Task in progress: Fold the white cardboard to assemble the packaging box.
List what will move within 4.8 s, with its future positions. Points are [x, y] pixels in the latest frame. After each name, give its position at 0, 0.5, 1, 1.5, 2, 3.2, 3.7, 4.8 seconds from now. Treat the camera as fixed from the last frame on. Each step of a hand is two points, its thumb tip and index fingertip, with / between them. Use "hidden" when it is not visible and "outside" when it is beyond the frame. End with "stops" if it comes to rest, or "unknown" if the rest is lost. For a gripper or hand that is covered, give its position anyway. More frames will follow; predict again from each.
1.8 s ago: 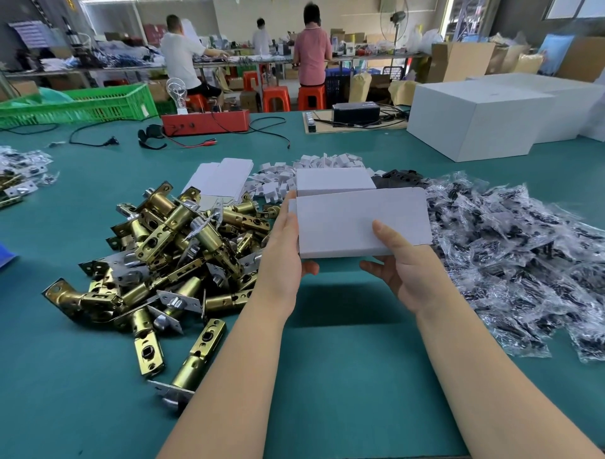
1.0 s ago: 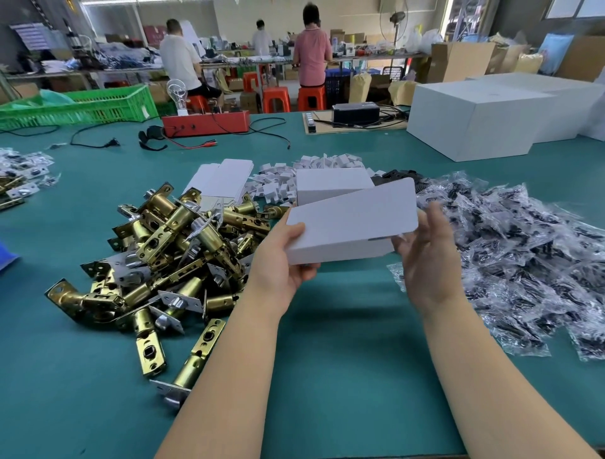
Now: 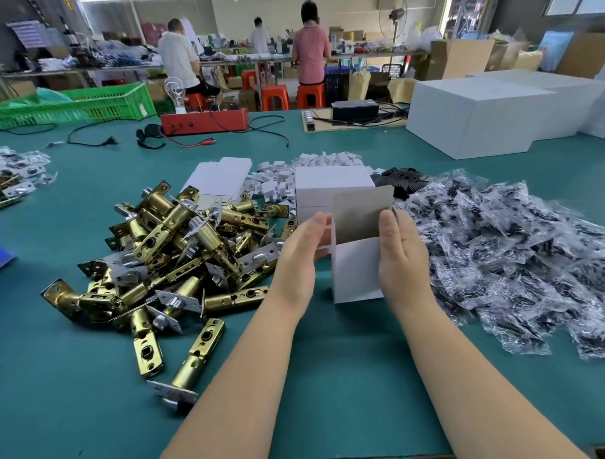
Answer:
white cardboard packaging box: [359, 260] [339, 265] [358, 262] [366, 253] [349, 259] [342, 275] [346, 266] [344, 262]
left hand: [327, 208]/[345, 217] [305, 215]/[334, 210] [327, 221]/[362, 234] [349, 235]/[337, 219] [318, 221]/[340, 213] [315, 221]/[331, 241] [316, 219]/[334, 237] [219, 320]/[211, 319]
right hand: [386, 215]/[376, 235] [366, 230]/[367, 207] [376, 225]/[394, 200] [399, 215]/[385, 200] [384, 229]/[362, 209] [339, 230]/[348, 231] [356, 225]/[354, 224] [361, 226]/[365, 222]

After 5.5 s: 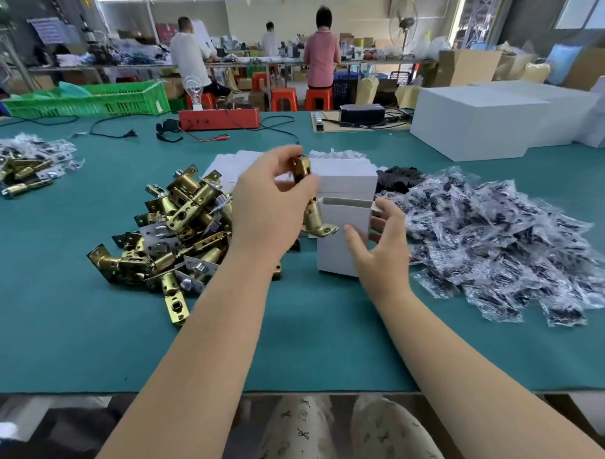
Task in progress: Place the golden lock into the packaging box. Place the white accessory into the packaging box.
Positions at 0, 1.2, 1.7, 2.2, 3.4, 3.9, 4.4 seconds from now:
white cardboard packaging box: [340, 238] [343, 233] [341, 229] [343, 230] [341, 233] [347, 230] [348, 220]
small white plastic accessory: hidden hidden hidden [348, 153] [353, 207] [355, 207] hidden
left hand: [314, 177]/[304, 146] [316, 193]/[329, 212] [316, 199]/[329, 210] [317, 199]/[329, 211] [321, 202]/[325, 207] [325, 202]/[334, 191] [362, 210]/[364, 212]
right hand: [347, 225]/[373, 199] [399, 175]/[389, 169] unknown

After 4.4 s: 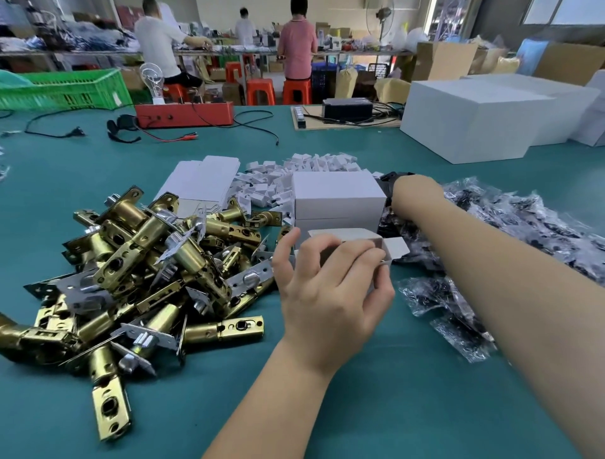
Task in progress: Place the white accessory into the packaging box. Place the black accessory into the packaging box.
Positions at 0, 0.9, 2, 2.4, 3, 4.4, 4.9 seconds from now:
white cardboard packaging box: [354, 265] [364, 270] [356, 277] [351, 270] [353, 287] [354, 281] [354, 289]
black strike plate: hidden hidden [352, 219] [343, 240] [351, 232] [348, 238] [346, 242]
left hand: [374, 252]/[375, 253] [362, 258]/[366, 266] [351, 246]/[310, 211] [374, 268]/[298, 210] [396, 277]/[311, 207] [392, 287]/[324, 212] [351, 263]/[312, 213]
right hand: [405, 201]/[402, 201] [371, 207]/[367, 200] [361, 208]/[359, 189] [350, 221]/[339, 212] [368, 219]/[352, 205] [358, 227]/[350, 235] [360, 231]/[352, 231]

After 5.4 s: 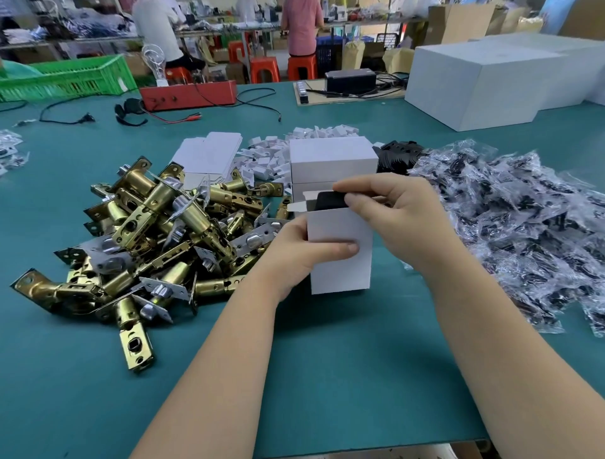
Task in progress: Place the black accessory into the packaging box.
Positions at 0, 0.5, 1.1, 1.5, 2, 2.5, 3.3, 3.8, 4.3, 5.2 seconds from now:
white cardboard packaging box: [339, 248] [345, 264] [346, 254] [345, 255] [346, 257] [349, 267] [352, 251] [354, 261] [358, 262] [360, 263]
black strike plate: [332, 201] [367, 168] [354, 181] [338, 198] [334, 204] [345, 200] [385, 162] [346, 200] [350, 209] hidden
left hand: [353, 255]/[349, 231] [360, 244]/[357, 226] [362, 236]/[363, 215] [361, 235]/[359, 222] [363, 240]/[359, 223] [353, 266]/[365, 236] [352, 255]/[362, 218] [351, 230]/[358, 219] [354, 232]/[356, 218] [351, 240]/[354, 222]
right hand: [344, 193]/[332, 180] [376, 172]/[382, 139] [365, 173]/[358, 163] [354, 194]/[345, 183] [350, 206]/[346, 218] [356, 186]/[348, 200] [404, 148]/[390, 163] [361, 187]/[350, 191] [371, 202]/[354, 215] [353, 195]/[356, 232]

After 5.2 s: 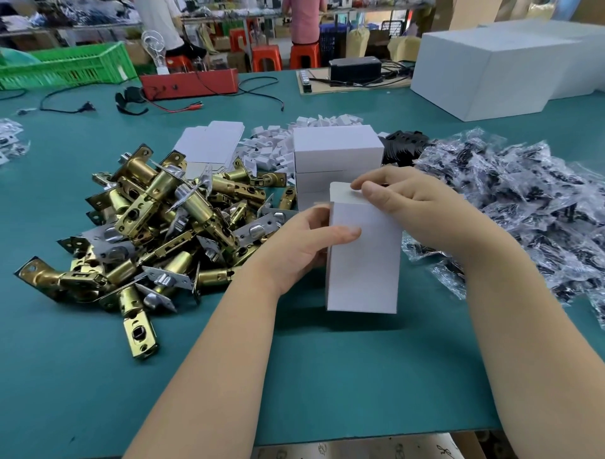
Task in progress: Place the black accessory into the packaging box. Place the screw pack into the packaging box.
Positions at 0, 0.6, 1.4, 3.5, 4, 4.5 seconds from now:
white cardboard packaging box: [364, 254] [353, 230] [363, 242] [360, 238] [372, 252] [372, 243]
clear plastic screw pack: hidden hidden hidden [368, 224] [372, 247] [382, 222]
left hand: [355, 231]/[359, 212] [351, 229]/[350, 192] [343, 273]/[361, 244] [319, 194]/[347, 183] [338, 214]/[344, 234] [330, 221]/[339, 226]
right hand: [358, 185]/[361, 222] [412, 168]/[405, 187] [404, 218]/[403, 219] [409, 184]/[404, 155] [432, 173]/[427, 177] [381, 161]/[369, 137]

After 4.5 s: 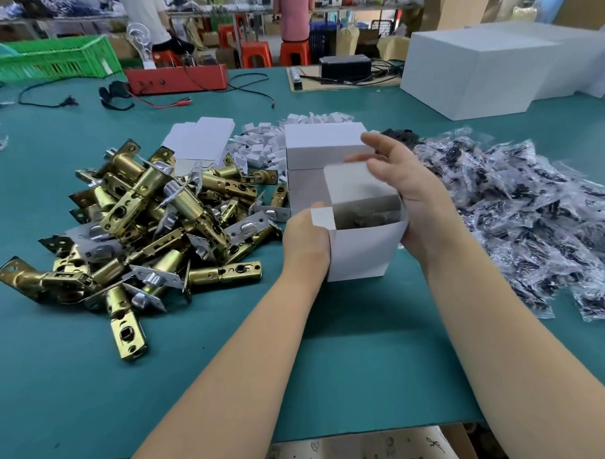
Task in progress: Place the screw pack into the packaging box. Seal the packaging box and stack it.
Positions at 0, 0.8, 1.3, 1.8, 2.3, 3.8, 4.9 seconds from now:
white cardboard packaging box: [365, 240] [364, 237] [366, 238] [358, 233] [355, 232] [332, 209] [341, 231]
left hand: [322, 218]/[332, 223] [334, 184]/[368, 164] [353, 200]/[370, 171] [363, 204]/[360, 194] [343, 187]/[358, 173] [307, 203]/[317, 207] [320, 238]/[304, 216]
right hand: [374, 158]/[362, 134] [372, 165]/[376, 131] [383, 141]/[385, 182] [377, 201]/[370, 186] [364, 180]/[355, 167] [360, 173]/[337, 191] [362, 259]/[359, 203]

